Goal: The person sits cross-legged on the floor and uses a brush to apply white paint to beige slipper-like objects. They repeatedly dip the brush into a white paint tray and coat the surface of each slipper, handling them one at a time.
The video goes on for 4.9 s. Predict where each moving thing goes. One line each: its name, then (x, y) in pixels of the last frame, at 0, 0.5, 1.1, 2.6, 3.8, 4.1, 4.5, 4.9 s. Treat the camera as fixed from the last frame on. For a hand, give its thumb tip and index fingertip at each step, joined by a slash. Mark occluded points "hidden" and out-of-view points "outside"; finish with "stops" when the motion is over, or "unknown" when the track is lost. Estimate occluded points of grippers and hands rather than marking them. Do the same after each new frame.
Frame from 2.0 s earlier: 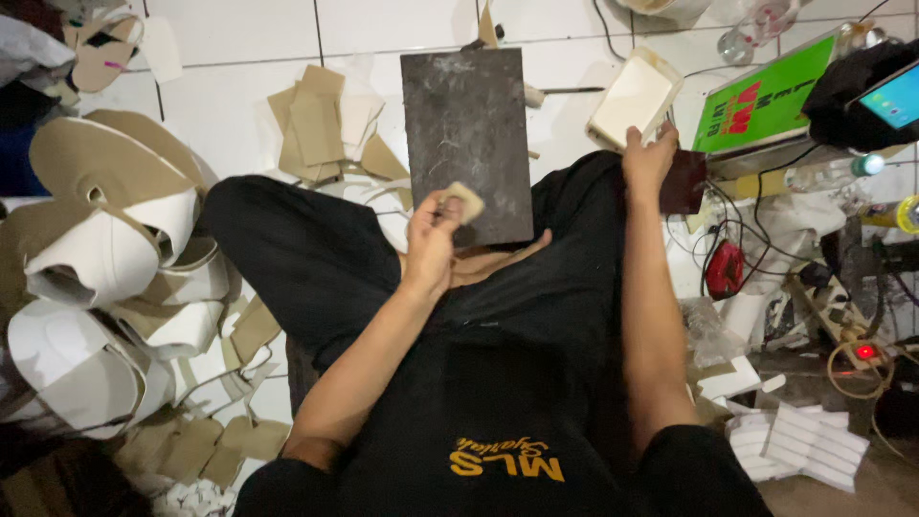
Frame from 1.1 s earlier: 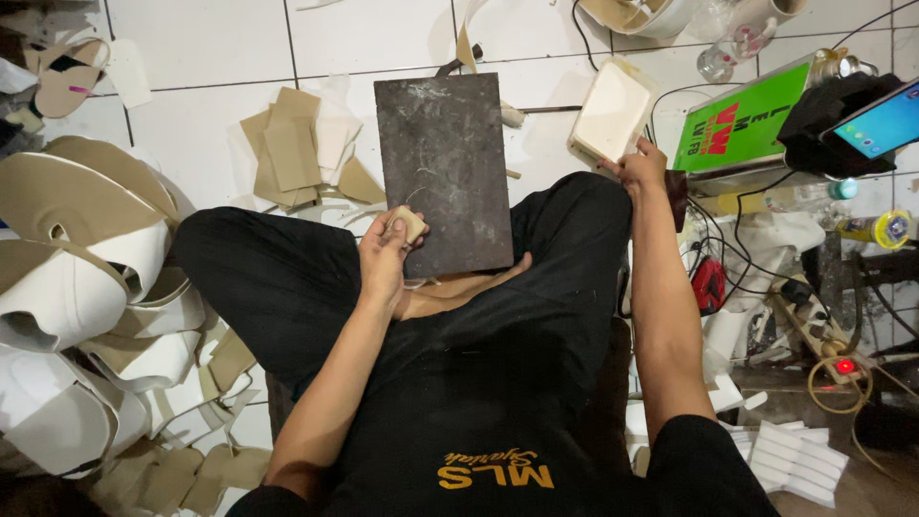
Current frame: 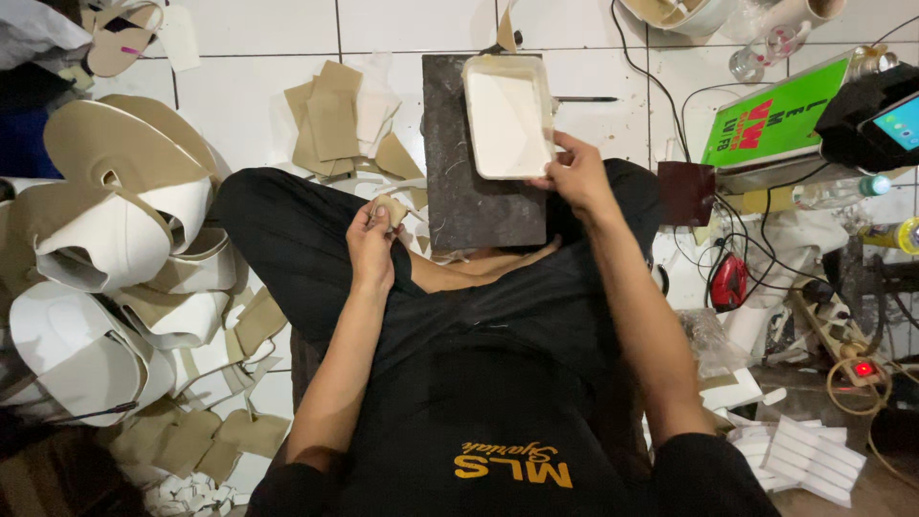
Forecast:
small beige sponge applicator: (389, 211) (420, 195) (476, 167) (520, 130) (516, 108) (507, 114) (508, 114) (515, 120)
beige and white slipper upper: (89, 233) (89, 233) (89, 233) (89, 233) (94, 280) (317, 211) (370, 220) (393, 209)
left hand: (384, 210)/(382, 202) (417, 202)/(405, 189) (487, 196)/(467, 177) (101, 248)/(20, 296) (112, 298)/(92, 321) (312, 242)/(313, 253) (360, 249)/(304, 221) (389, 190)/(363, 214)
right hand: (546, 174)/(548, 138) (562, 159)/(571, 141) (489, 171)/(488, 165) (524, 144)/(523, 125) (514, 126)/(522, 115) (506, 132)/(514, 119) (508, 134)/(517, 121) (516, 137)/(518, 123)

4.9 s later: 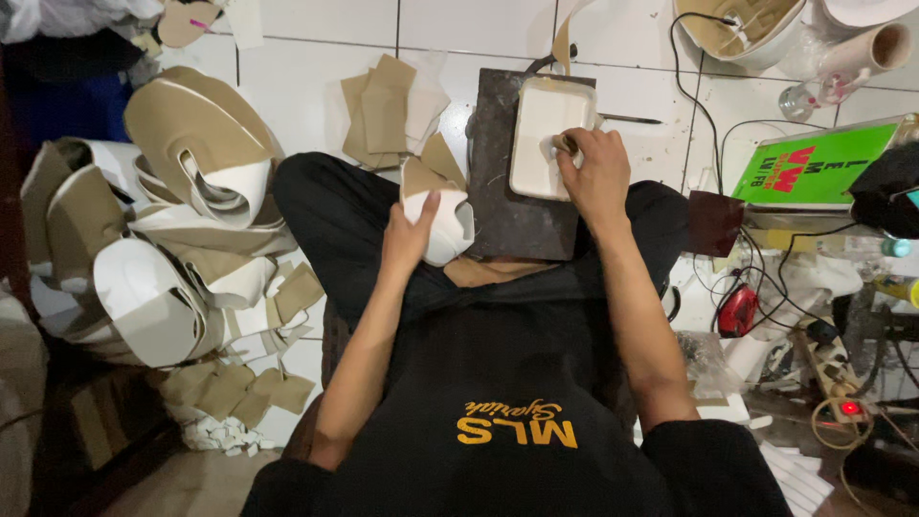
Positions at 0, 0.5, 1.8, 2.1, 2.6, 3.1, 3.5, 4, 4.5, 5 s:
small beige sponge applicator: (564, 145) (565, 158) (532, 155) (513, 181) (476, 238) (501, 211) (530, 196) (569, 177) (558, 142) (552, 120)
beige and white slipper upper: (435, 210) (406, 193) (446, 145) (447, 153) (446, 151) (463, 178) (466, 178) (475, 188) (456, 169) (438, 184)
left hand: (439, 200)/(408, 213) (401, 223)/(413, 182) (468, 173)/(475, 151) (466, 169)/(480, 156) (459, 170)/(472, 162) (483, 185)/(496, 179) (484, 199)/(495, 189) (482, 212)/(486, 191) (474, 201)/(481, 180) (441, 210)/(441, 180)
right hand: (563, 161)/(567, 148) (561, 172)/(572, 154) (537, 174)/(537, 149) (518, 196)/(518, 185) (484, 254)/(474, 245) (518, 213)/(500, 213) (524, 221)/(512, 224) (574, 179)/(569, 174) (523, 226)/(527, 230) (551, 130)/(554, 119)

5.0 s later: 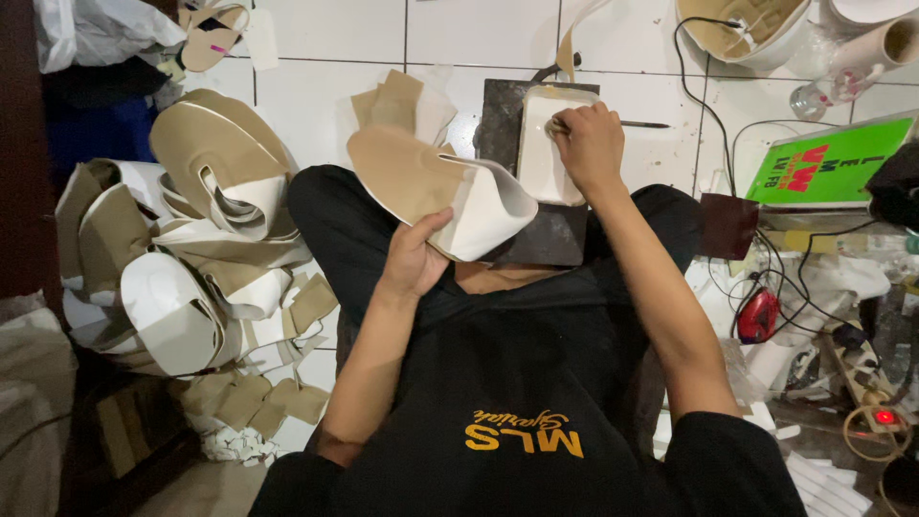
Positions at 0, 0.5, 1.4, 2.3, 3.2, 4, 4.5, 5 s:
small beige sponge applicator: (556, 126) (566, 180) hidden (509, 226) (561, 135) (580, 190) (537, 205) (543, 193)
beige and white slipper upper: (442, 190) (426, 169) (450, 170) (451, 166) (435, 186) (455, 196) (494, 183) (490, 176)
left hand: (447, 216)/(447, 188) (437, 192)/(454, 162) (452, 186)/(470, 162) (459, 187)/(474, 172) (472, 247)/(460, 185) (469, 231)/(464, 193) (504, 238)/(516, 206) (512, 216)/(511, 174)
right hand: (556, 136)/(558, 126) (562, 195)/(569, 180) (509, 229)/(515, 224) (519, 233)/(510, 224) (556, 152)/(556, 138) (579, 204)/(585, 189) (546, 206)/(537, 200) (552, 200)/(543, 194)

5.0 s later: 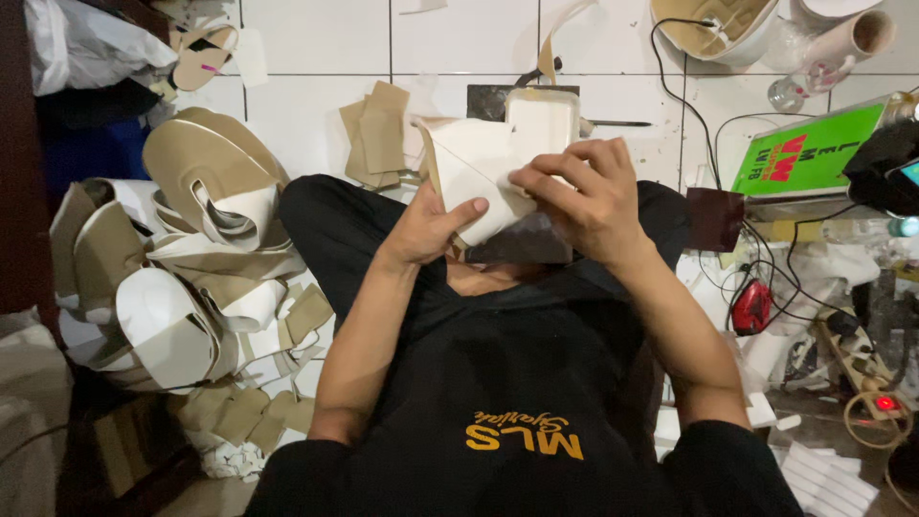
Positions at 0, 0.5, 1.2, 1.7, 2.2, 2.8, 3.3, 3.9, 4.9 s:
small beige sponge applicator: (520, 187) (539, 173) (534, 196) (548, 162) (542, 178) (533, 181) (552, 149) (552, 187) (500, 192)
beige and white slipper upper: (471, 175) (467, 177) (460, 175) (469, 181) (460, 182) (471, 193) (446, 176) (447, 168) (497, 170)
left hand: (494, 213)/(491, 172) (494, 237)/(493, 197) (494, 221)/(488, 185) (499, 229)/(493, 187) (484, 194)/(474, 159) (471, 190)/(472, 168) (452, 191)/(441, 159) (436, 172)/(452, 156) (467, 146)/(536, 155)
right hand: (528, 193)/(520, 187) (545, 184)/(551, 177) (536, 198)/(545, 199) (536, 171)/(545, 159) (538, 186)/(546, 179) (523, 181)/(534, 185) (548, 163)/(553, 148) (549, 204)/(555, 191) (501, 203)/(498, 192)

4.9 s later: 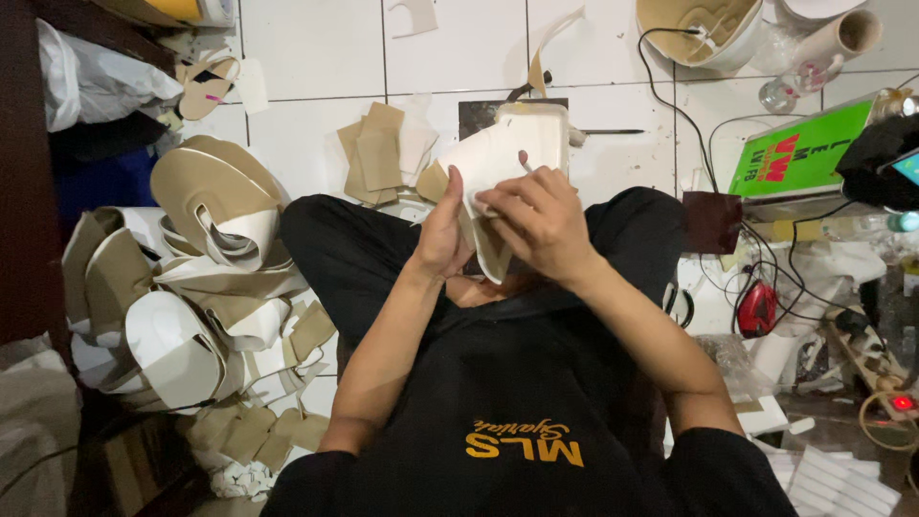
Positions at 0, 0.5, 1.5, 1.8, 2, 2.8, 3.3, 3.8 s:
small beige sponge applicator: (485, 205) (519, 192) (514, 206) (492, 238) (538, 184) (537, 196) (519, 209) (544, 210)
beige and white slipper upper: (482, 184) (473, 185) (459, 187) (461, 184) (470, 201) (477, 229) (479, 222) (468, 218)
left hand: (452, 163)/(520, 167) (441, 176)/(496, 156) (436, 190)/(478, 155) (438, 189)/(495, 161) (435, 198)/(479, 162) (441, 205)/(487, 196) (471, 204)/(487, 200) (428, 184)/(469, 178)
right hand: (488, 215)/(484, 205) (520, 180)/(520, 187) (523, 203)/(528, 214) (505, 221)/(512, 225) (538, 195)/(549, 198) (556, 203)/(542, 204) (531, 213)/(526, 217) (558, 225)/(548, 225)

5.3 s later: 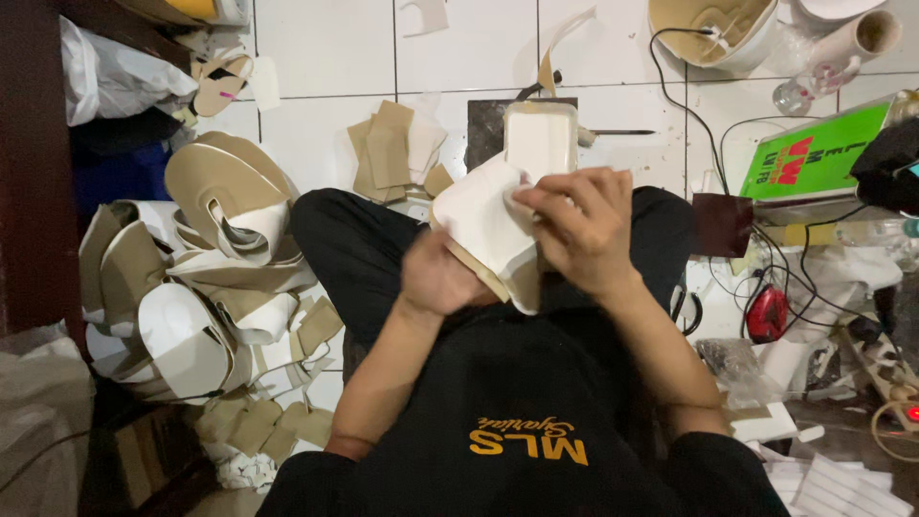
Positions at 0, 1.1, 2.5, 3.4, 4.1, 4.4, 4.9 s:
small beige sponge applicator: (521, 197) (522, 149) (554, 169) (559, 155) (585, 181) (573, 183) (544, 167)
beige and white slipper upper: (488, 230) (465, 217) (409, 206) (363, 127) (269, 22) stops
left hand: (449, 222)/(498, 208) (491, 242)/(490, 199) (372, 195)/(403, 166) (356, 143)/(370, 123) (327, 90)/(329, 92) (313, 117)/(294, 109) (271, 237)/(228, 237)
right hand: (535, 218)/(523, 206) (513, 164)/(516, 152) (553, 173)/(552, 164) (554, 166)/(564, 160) (577, 192)/(583, 181) (568, 194)/(576, 181) (548, 186)/(553, 165)

